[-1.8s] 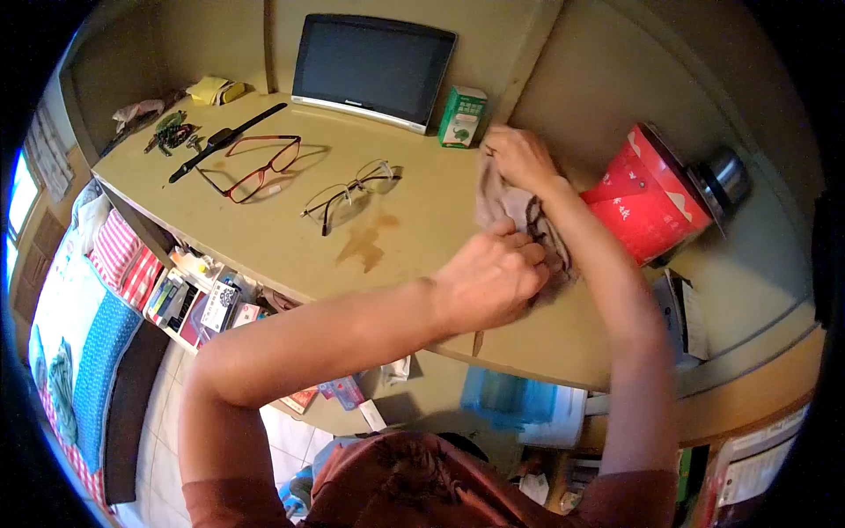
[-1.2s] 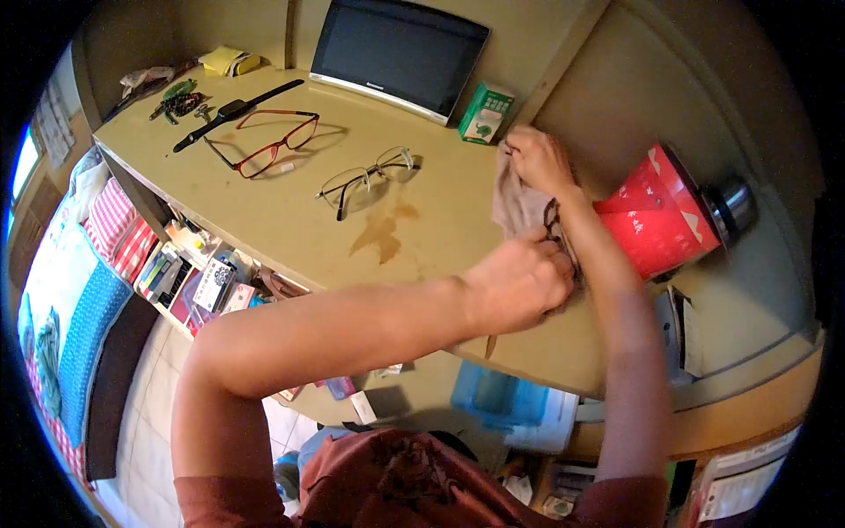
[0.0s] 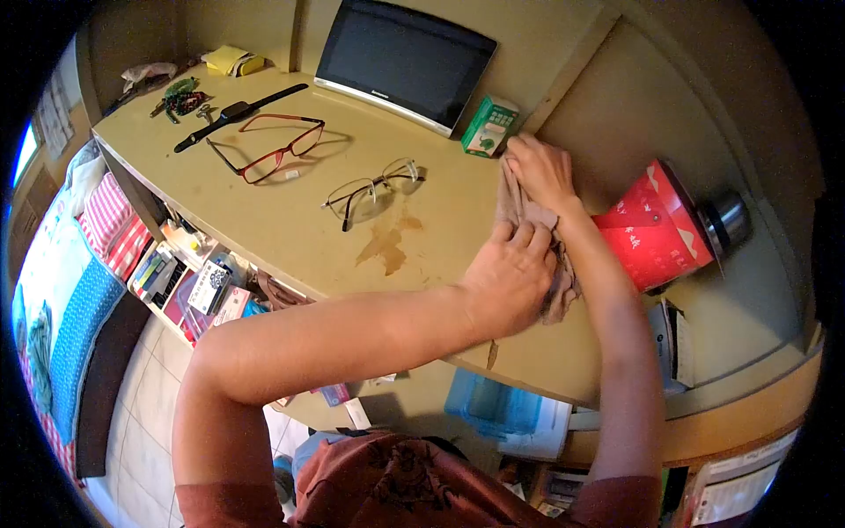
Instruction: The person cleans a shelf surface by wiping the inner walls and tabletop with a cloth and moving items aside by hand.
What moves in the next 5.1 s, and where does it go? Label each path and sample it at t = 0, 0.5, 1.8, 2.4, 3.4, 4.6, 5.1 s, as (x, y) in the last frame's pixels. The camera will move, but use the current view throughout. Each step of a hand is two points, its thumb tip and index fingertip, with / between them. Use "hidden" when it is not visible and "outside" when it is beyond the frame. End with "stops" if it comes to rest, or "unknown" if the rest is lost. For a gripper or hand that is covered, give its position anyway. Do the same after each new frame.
left hand: (536, 284)/(534, 262) (533, 292)/(541, 272) (535, 300)/(536, 283) (543, 306)/(542, 296) (543, 309)/(541, 299) (541, 308)/(539, 300) (549, 313)/(546, 303)
right hand: (510, 159)/(513, 151) (557, 178)/(546, 156) (520, 161)/(519, 157) (522, 168)/(522, 163) (517, 160)/(519, 156) (521, 169)/(524, 167) (512, 159)/(514, 154)

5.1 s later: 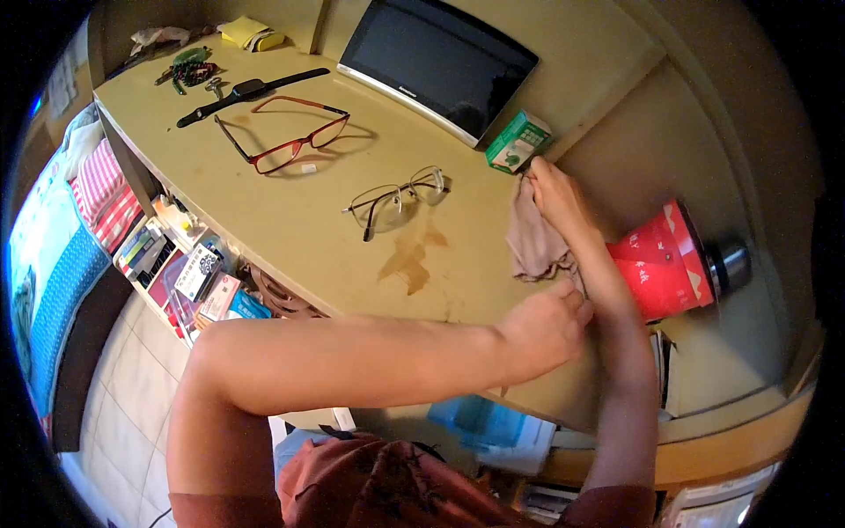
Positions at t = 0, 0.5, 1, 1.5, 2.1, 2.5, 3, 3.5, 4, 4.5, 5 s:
brownish-grey cleaning cloth: (537, 242) (549, 257) (549, 251) (545, 250) (540, 243) (538, 242) (543, 249) (539, 245) (540, 254) (537, 243) (542, 245)
right hand: (535, 178)/(537, 174) (559, 206)/(561, 202) (562, 191)/(560, 183) (550, 193)/(549, 188) (543, 186)/(538, 180) (549, 193)/(542, 183) (549, 198)/(542, 191) (540, 190)/(534, 182) (543, 202)/(538, 196) (541, 190)/(535, 181) (556, 199)/(553, 193)

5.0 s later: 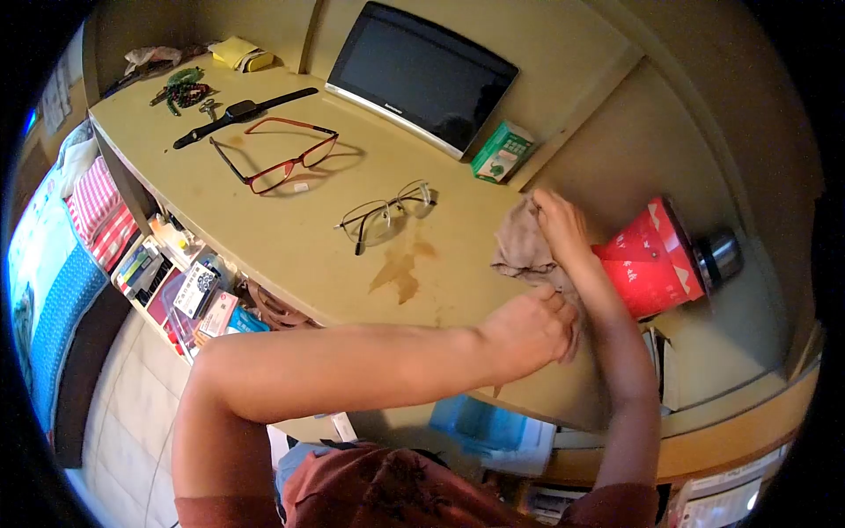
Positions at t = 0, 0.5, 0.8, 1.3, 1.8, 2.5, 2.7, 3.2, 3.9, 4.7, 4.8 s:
brownish-grey cleaning cloth: (528, 251) (525, 239) (523, 236) (529, 242) (565, 273) (534, 265) (529, 253) (557, 277) (553, 259) (560, 284) (558, 279)
left hand: (546, 341)/(548, 331) (549, 343)/(553, 328) (549, 341)/(554, 327) (549, 343)/(554, 329) (542, 342)/(553, 328) (544, 325)/(566, 284) (544, 326)/(562, 288) (542, 330)/(565, 303) (552, 364)/(545, 353) (543, 366)/(535, 358) (542, 368)/(534, 360)
right hand: (541, 206)/(538, 200) (534, 191)/(531, 185) (547, 182)/(547, 178) (533, 191)/(534, 187) (577, 247)/(574, 243) (554, 208)/(550, 202) (546, 195)/(544, 188) (575, 248)/(566, 233) (566, 257)/(562, 243) (534, 212)/(519, 198) (527, 210)/(515, 195)

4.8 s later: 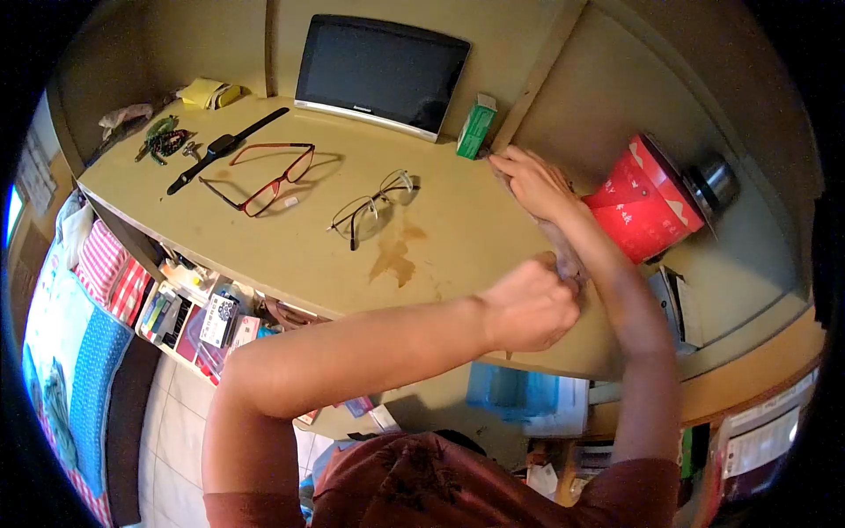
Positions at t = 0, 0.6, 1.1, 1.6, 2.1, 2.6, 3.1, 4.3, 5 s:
brownish-grey cleaning cloth: (551, 235) (548, 231) (554, 234) (553, 232) (545, 224) (539, 221) (553, 233) stops
left hand: (551, 324)/(542, 317) (553, 314)/(545, 308) (555, 309)/(548, 303) (550, 310)/(548, 297) (544, 316)/(540, 306) (549, 314)/(540, 305) (548, 315)/(541, 304) (545, 312)/(548, 298) (550, 308)/(552, 294)
right hand: (509, 175)/(495, 163) (512, 174)/(491, 154) (526, 172)/(510, 152) (510, 174)/(506, 165) (495, 163)/(493, 160) (490, 158)/(485, 153) (513, 176)/(498, 170) (520, 171)/(500, 162) (514, 153)/(511, 149)

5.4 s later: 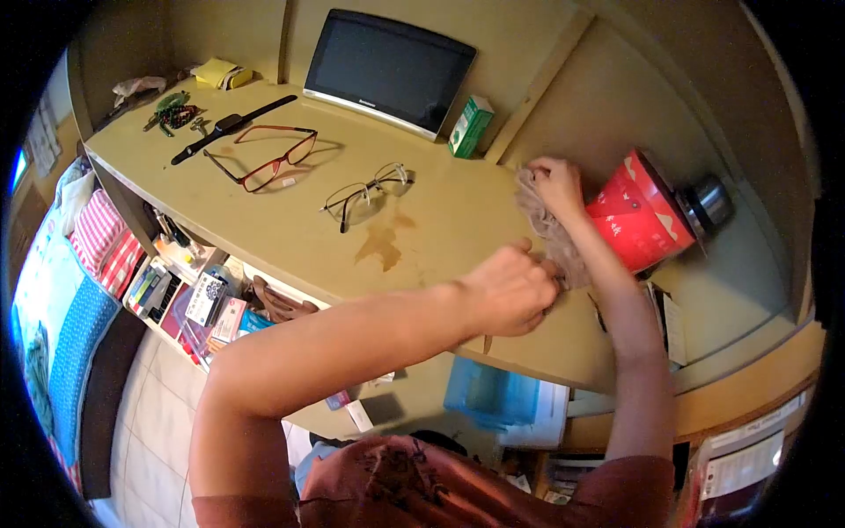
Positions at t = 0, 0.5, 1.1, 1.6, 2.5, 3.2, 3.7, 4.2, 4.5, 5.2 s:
brownish-grey cleaning cloth: (549, 230) (543, 240) (516, 226) (538, 233) (505, 227) (480, 210) (517, 273) (494, 270) (490, 259) (468, 252)
small green and white box: (470, 127) (470, 127) (470, 129) (561, 161) (557, 172) stops
thin metal-framed glasses: (367, 193) (367, 193) (367, 193) (367, 193) hidden (347, 164) (328, 177) stops
small metal tool with a dark handle: (598, 313) (598, 313) (598, 313) (598, 313) (598, 313) (598, 313) (598, 313) (602, 310) (609, 291) (490, 181)
left hand: (533, 308)/(535, 294) (534, 308)/(532, 293) (548, 321)/(539, 306) (544, 299)/(541, 281) (418, 215)/(416, 171) (334, 191)/(332, 166) (394, 230)/(411, 202) (430, 256)/(430, 235) (429, 198)/(436, 189) (448, 174)/(449, 171)
right hand: (535, 169)/(530, 165) (490, 178)/(478, 162) (469, 114)/(502, 117) (564, 148)/(578, 140) (486, 246)/(490, 217) (461, 165)/(465, 162) (433, 250)/(446, 232) (608, 318)/(614, 305) (610, 302)/(618, 293) (495, 182)/(499, 179)

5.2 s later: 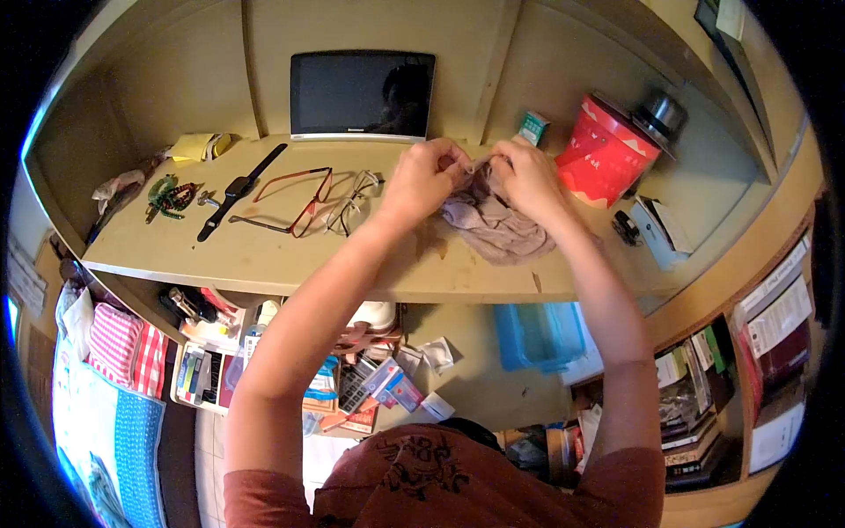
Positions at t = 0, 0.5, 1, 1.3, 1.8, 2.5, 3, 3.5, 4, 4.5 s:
brownish-grey cleaning cloth: (495, 222) (499, 217) (493, 226) (497, 225) (501, 202) (477, 183) (451, 175) (478, 184) (466, 182) (459, 178)
small metal tool with a dark handle: (486, 161) (512, 172) (483, 173) (491, 171) hidden hidden hidden hidden hidden hidden
left hand: (459, 167)/(458, 165) (459, 174)/(453, 172) (466, 174)/(464, 169) (459, 180)/(461, 166) (487, 216)/(482, 200) (480, 222)/(473, 196) (480, 220)/(471, 197) (482, 225)/(474, 208) (492, 230)/(488, 214) (486, 222)/(482, 207)
right hand: (496, 161)/(497, 158) (516, 176)/(509, 169) (486, 175)/(479, 163) (495, 174)/(490, 163) (492, 140)/(481, 127) (457, 136)/(457, 136) (455, 137)/(455, 133) (486, 158)/(481, 151) (466, 142)/(464, 138) (453, 133)/(455, 135)

